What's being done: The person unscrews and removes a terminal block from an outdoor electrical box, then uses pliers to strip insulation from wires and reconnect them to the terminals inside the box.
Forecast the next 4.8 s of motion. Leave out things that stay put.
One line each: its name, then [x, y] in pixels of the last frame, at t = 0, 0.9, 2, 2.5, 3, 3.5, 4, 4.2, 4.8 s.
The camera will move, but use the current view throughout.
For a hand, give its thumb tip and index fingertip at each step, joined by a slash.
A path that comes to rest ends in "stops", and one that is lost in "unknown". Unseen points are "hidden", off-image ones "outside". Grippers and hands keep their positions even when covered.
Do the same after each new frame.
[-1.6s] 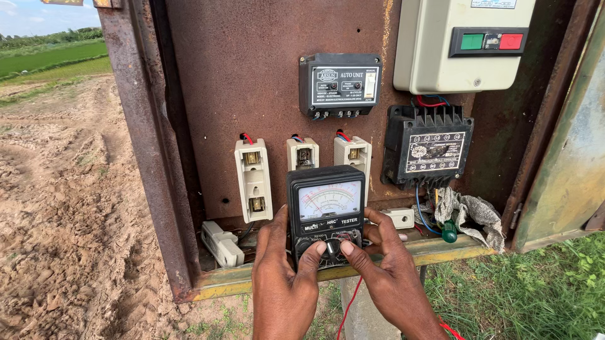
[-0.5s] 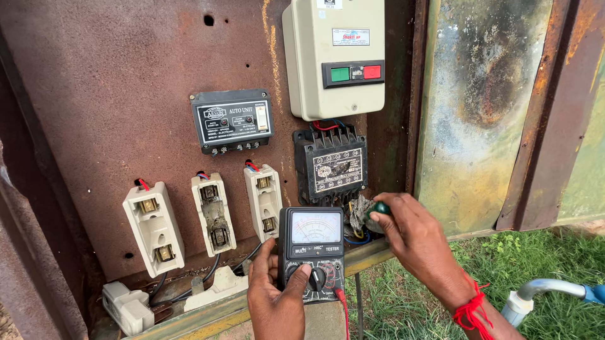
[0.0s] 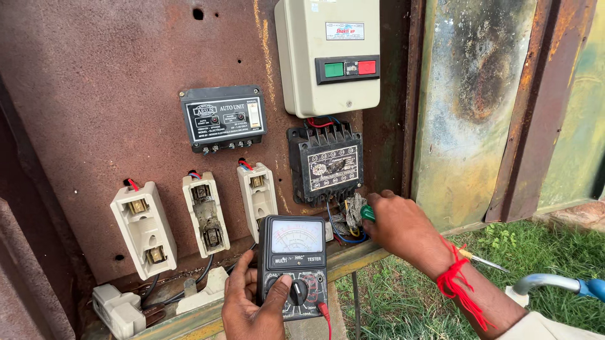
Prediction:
black analog multimeter: [294, 266] [306, 265] [387, 232] [403, 172] outside outside outside outside outside
green-handled screwdriver: [371, 215] [429, 195] [439, 254] [479, 200] [454, 116] outside outside outside outside
grey speckled cloth rag: [355, 210] [380, 183] [429, 294] [465, 188] [476, 60] outside outside outside outside
left hand: [284, 278]/[248, 254] [294, 272]/[265, 248] [390, 260]/[359, 219] [399, 198]/[350, 150] outside unknown
right hand: [368, 221]/[375, 207] [428, 156]/[426, 152] [418, 259]/[415, 249] [458, 197]/[462, 173] outside unknown

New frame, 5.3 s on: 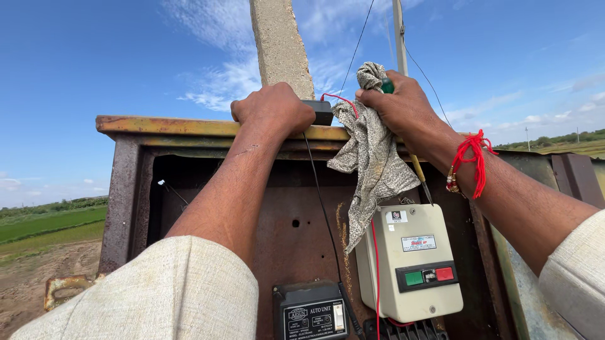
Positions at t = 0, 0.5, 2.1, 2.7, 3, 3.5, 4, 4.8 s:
black analog multimeter: [318, 112] [298, 106] hidden outside outside outside outside outside
green-handled screwdriver: [405, 137] [430, 119] [498, 319] hidden hidden hidden hidden outside
grey speckled cloth rag: [372, 156] [409, 185] outside outside hidden hidden hidden hidden
left hand: [300, 117]/[284, 109] [301, 146]/[279, 122] unknown
right hand: [360, 95]/[364, 94] [399, 117]/[396, 114] outside/[434, 298] outside outside outside unknown

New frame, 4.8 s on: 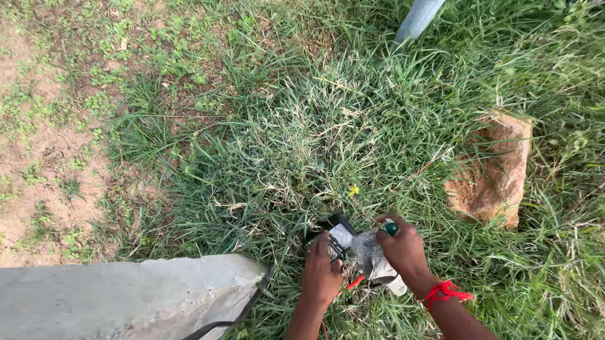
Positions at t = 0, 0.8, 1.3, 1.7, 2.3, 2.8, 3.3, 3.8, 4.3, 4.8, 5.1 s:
green-handled screwdriver: [389, 229] [353, 194] hidden hidden hidden hidden hidden hidden hidden hidden hidden
grey speckled cloth rag: [376, 261] [239, 131] hidden hidden hidden hidden hidden hidden hidden hidden hidden
left hand: [336, 265]/[321, 234] [202, 146]/[188, 136] unknown
right hand: [378, 234]/[378, 221] [268, 107]/[253, 99] unknown

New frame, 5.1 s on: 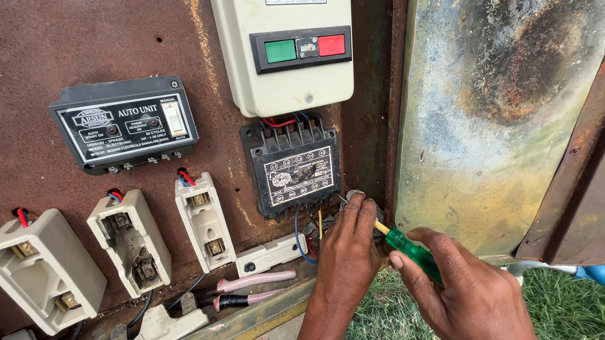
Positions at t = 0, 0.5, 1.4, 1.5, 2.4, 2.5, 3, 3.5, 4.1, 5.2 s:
green-handled screwdriver: [397, 240] [399, 237] [388, 219] [390, 226] [397, 233] [398, 239] [401, 246] [386, 263] [376, 225] hidden
left hand: [374, 238]/[368, 202] [369, 231]/[369, 202] [370, 234]/[370, 196] [369, 234]/[372, 199] [370, 237]/[375, 208] [375, 237]/[377, 210] [381, 227]/[378, 210] [380, 242]/[375, 228] [357, 231]/[358, 200] unknown
right hand: [402, 264]/[418, 237] [411, 253]/[419, 238] [395, 239]/[421, 212] [412, 244]/[429, 223] [420, 253]/[430, 240] [421, 259]/[432, 244] [433, 274]/[441, 260] [440, 291]/[451, 274] [394, 244]/[410, 233] [467, 243]/[478, 240]

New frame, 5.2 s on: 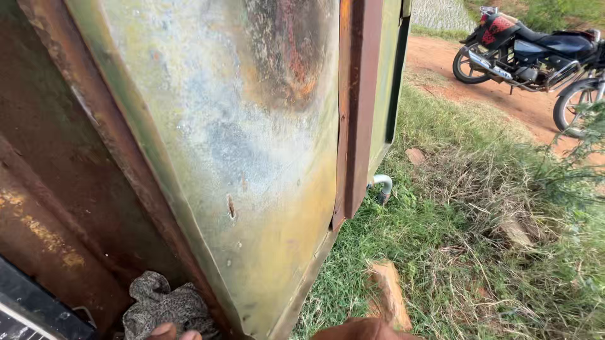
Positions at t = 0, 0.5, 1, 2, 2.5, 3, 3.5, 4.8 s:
right hand: [348, 316]/[359, 302] [400, 297]/[408, 283] outside/[444, 334] outside unknown

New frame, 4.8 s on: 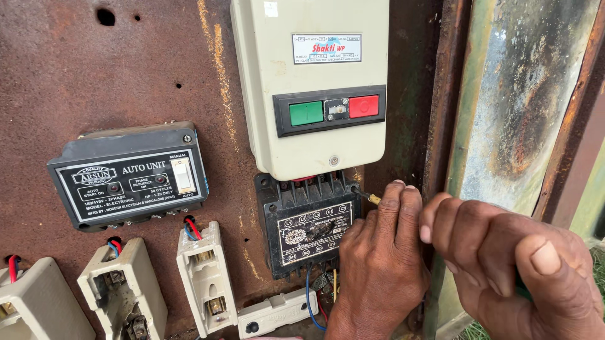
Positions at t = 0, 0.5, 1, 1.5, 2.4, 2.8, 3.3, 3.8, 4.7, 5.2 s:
green-handled screwdriver: [420, 223] [442, 235] [434, 247] [438, 234] [457, 257] [477, 244] [439, 226] [442, 228] [442, 224] [440, 220]
left hand: [410, 230]/[406, 194] [421, 216]/[415, 196] [422, 217]/[404, 204] [424, 215]/[416, 201] [409, 211]/[397, 196] [408, 213]/[402, 194] [411, 205]/[407, 193] [405, 208]/[401, 194] [402, 212]/[400, 187] [406, 209]/[403, 187]
right hand: [551, 235]/[499, 282] [482, 245]/[492, 238] [444, 279]/[455, 239] [451, 260]/[460, 230] [556, 252]/[505, 293] [584, 229]/[514, 280] [602, 249]/[506, 285] outside/[516, 281] [596, 212]/[527, 279] [473, 245]/[488, 228]

